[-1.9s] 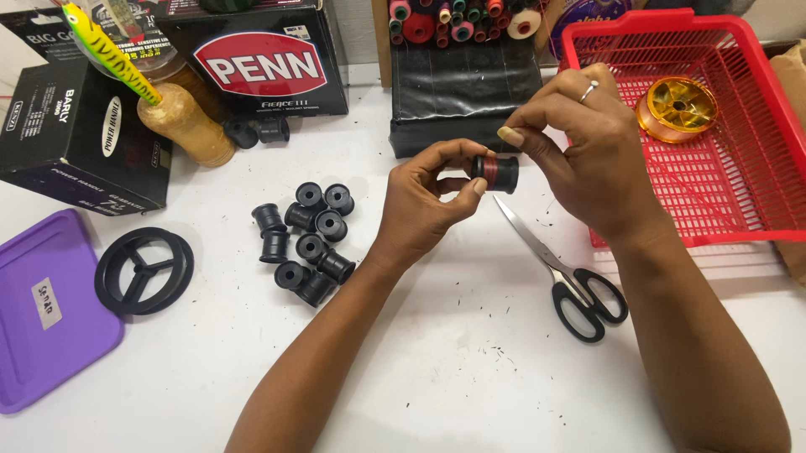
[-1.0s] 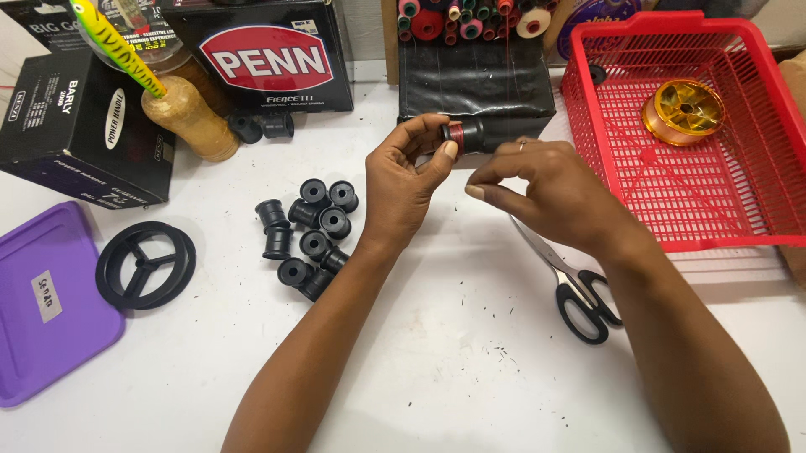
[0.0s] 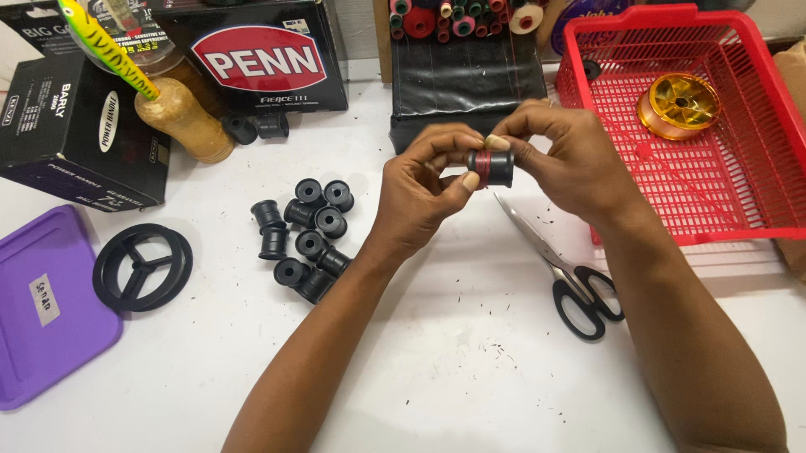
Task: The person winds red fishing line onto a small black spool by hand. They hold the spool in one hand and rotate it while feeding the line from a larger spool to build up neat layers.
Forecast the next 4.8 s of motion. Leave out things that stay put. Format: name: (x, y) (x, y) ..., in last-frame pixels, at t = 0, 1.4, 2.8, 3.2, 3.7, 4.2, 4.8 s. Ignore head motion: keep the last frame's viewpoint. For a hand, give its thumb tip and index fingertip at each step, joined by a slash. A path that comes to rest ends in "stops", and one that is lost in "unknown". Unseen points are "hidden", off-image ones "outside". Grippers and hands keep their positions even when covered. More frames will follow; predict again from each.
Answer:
small black spool with red line: (491, 169) (494, 159) (506, 160) (510, 168) (480, 145) (469, 135) (490, 167)
left hand: (477, 176)/(475, 148) (479, 174)/(478, 130) (490, 172)/(488, 136) (496, 179)/(497, 144) (471, 153)/(464, 118) (459, 149)/(453, 119) (481, 186)/(483, 148)
right hand: (490, 143)/(491, 144) (512, 144)/(515, 147) (523, 129)/(530, 130) (521, 121)/(527, 122) (479, 140)/(475, 142) (480, 175)/(482, 168) (492, 157)/(504, 149)

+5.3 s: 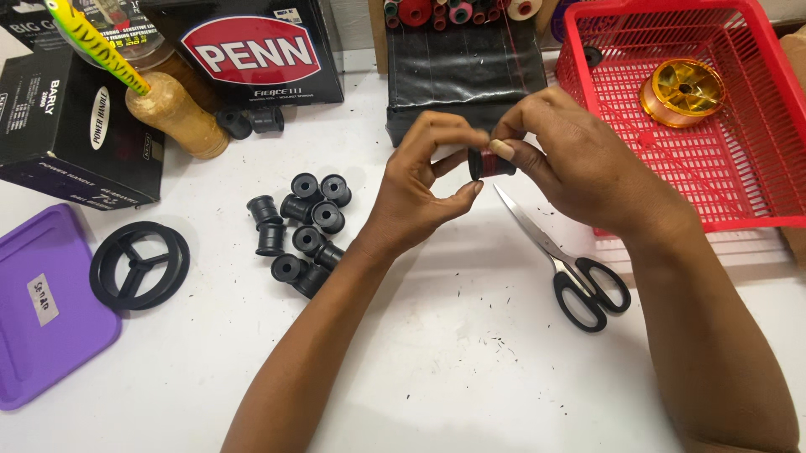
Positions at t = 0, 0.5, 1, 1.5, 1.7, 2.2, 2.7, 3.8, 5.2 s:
small black spool with red line: (490, 164) (480, 158) (480, 154) (476, 167) (475, 164) (475, 160) (476, 166) (475, 149) (475, 166)
left hand: (481, 184)/(484, 143) (480, 180)/(471, 140) (479, 173)/(464, 118) (470, 184)/(468, 150) (470, 181)/(466, 148) (471, 180)/(465, 148) (474, 183)/(469, 155) (464, 161)/(464, 132) (465, 178)/(471, 143)
right hand: (499, 149)/(504, 144) (493, 146)/(498, 142) (490, 148)/(497, 144) (485, 152)/(494, 148) (486, 151)/(479, 141) (485, 171)/(469, 143) (490, 168)/(472, 149) (484, 148)/(477, 133) (499, 140)/(479, 126)

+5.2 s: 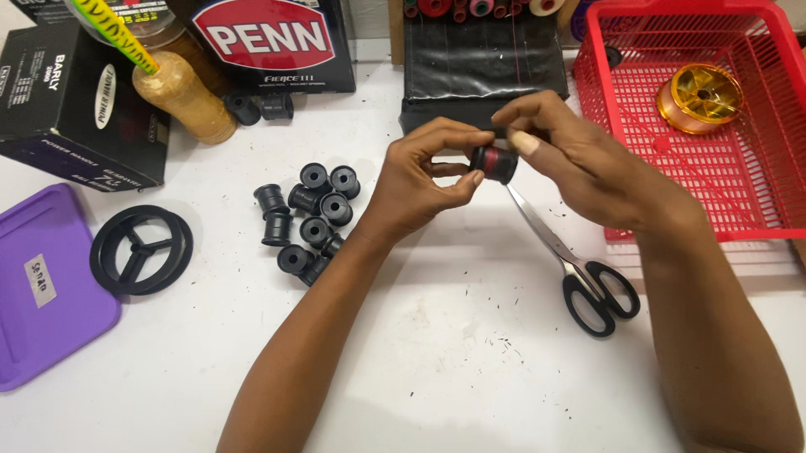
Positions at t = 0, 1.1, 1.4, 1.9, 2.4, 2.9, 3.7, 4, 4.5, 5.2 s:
small black spool with red line: (494, 164) (499, 179) (503, 180) (496, 172) (490, 163) (466, 118) (493, 146) (501, 155) (503, 167) (464, 115)
left hand: (482, 175)/(491, 139) (484, 190)/(497, 159) (487, 192)/(500, 161) (484, 185)/(486, 149) (481, 175)/(481, 142) (461, 128)/(451, 101) (484, 156)/(483, 129) (491, 166)/(491, 138) (490, 179)/(497, 149) (456, 129)/(455, 92)
right hand: (521, 137)/(499, 122) (533, 110)/(553, 110) (512, 114)/(531, 119) (505, 115)/(508, 118) (488, 124)/(493, 130) (473, 148)/(470, 145) (505, 128)/(516, 130) (510, 121)/(524, 120) (500, 135)/(506, 135) (468, 167)/(464, 161)

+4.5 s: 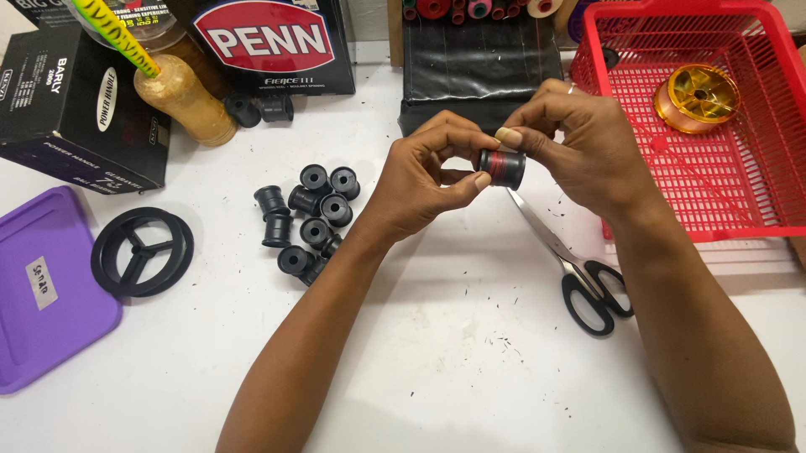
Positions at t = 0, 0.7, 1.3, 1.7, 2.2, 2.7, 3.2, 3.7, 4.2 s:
small black spool with red line: (501, 167) (462, 117) (473, 135) (488, 161) (505, 173) (493, 163) (503, 179) (476, 138) (460, 124)
left hand: (488, 179)/(494, 150) (454, 130)/(453, 94) (467, 146)/(472, 120) (478, 170)/(491, 145) (492, 186)/(496, 155) (482, 178)/(481, 147) (495, 196)/(497, 160) (474, 155)/(465, 122) (455, 135)/(450, 113)
right hand: (497, 136)/(504, 136) (466, 167)/(463, 162) (500, 197)/(501, 191) (516, 122)/(532, 125) (510, 103)/(524, 115) (496, 119)/(503, 128) (502, 116)/(505, 117) (473, 157)/(479, 162) (475, 173)/(483, 171)

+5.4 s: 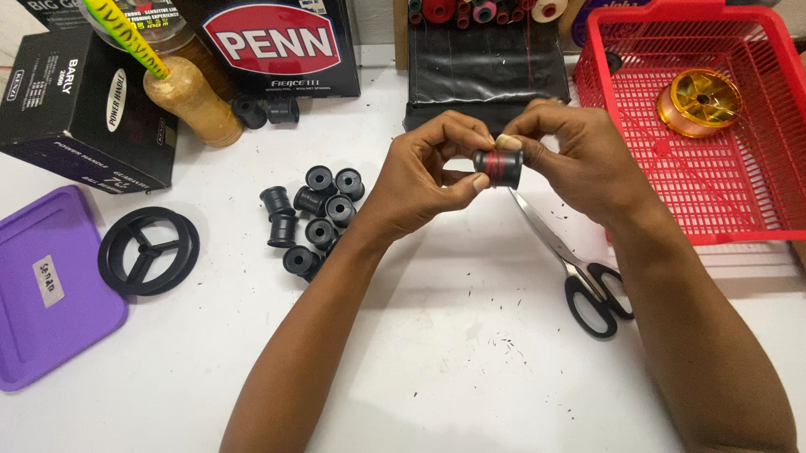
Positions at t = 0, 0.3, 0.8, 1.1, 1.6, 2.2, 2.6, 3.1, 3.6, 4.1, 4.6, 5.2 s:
small black spool with red line: (499, 166) (481, 134) (468, 124) (487, 148) (500, 170) (472, 126) (472, 126) (504, 160) (500, 162) (493, 136) (501, 139) (518, 167)
left hand: (488, 182)/(481, 153) (473, 146)/(466, 117) (462, 135)/(454, 112) (484, 161)/(474, 137) (490, 185)/(489, 156) (469, 140)/(459, 111) (464, 139)/(458, 117) (498, 173)/(494, 147) (491, 178)/(485, 150) (492, 153)/(482, 118) (502, 155)/(492, 124) (506, 186)/(508, 152)
right hand: (498, 143)/(499, 148) (480, 155)/(476, 156) (485, 174)/(491, 174) (503, 145)/(518, 150) (503, 140)/(512, 142) (482, 159)/(474, 160) (497, 183)/(504, 179) (517, 136)/(531, 143) (502, 138)/(501, 137) (495, 159)/(484, 153) (514, 185)/(515, 188) (526, 140)/(533, 132)

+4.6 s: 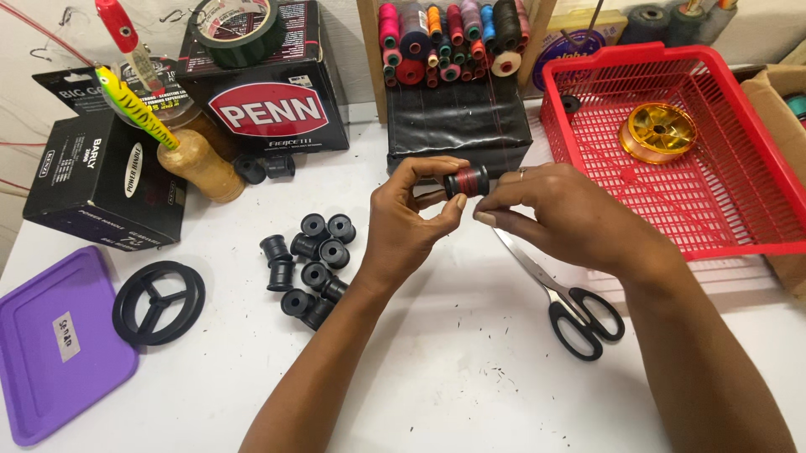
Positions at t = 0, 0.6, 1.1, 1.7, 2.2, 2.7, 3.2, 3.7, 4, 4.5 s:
small black spool with red line: (467, 182) (483, 206) (475, 196) (457, 175) (477, 201) (479, 209) (464, 186) (448, 172) (466, 190) (475, 205)
left hand: (470, 197)/(458, 171) (475, 224)/(473, 195) (471, 213)/(460, 183) (453, 193)/(443, 169) (471, 217)/(466, 187) (474, 223)/(467, 192) (462, 202)/(452, 173) (444, 188)/(434, 165) (460, 208)/(454, 178) (469, 220)/(462, 193)
right hand: (483, 223)/(484, 225) (489, 183)/(493, 176) (473, 182)/(474, 186) (479, 211)/(485, 210) (485, 183)/(499, 185) (480, 180)/(485, 189) (465, 191)/(464, 196) (470, 213)/(474, 214) (482, 193)/(493, 193) (487, 179)/(496, 177)

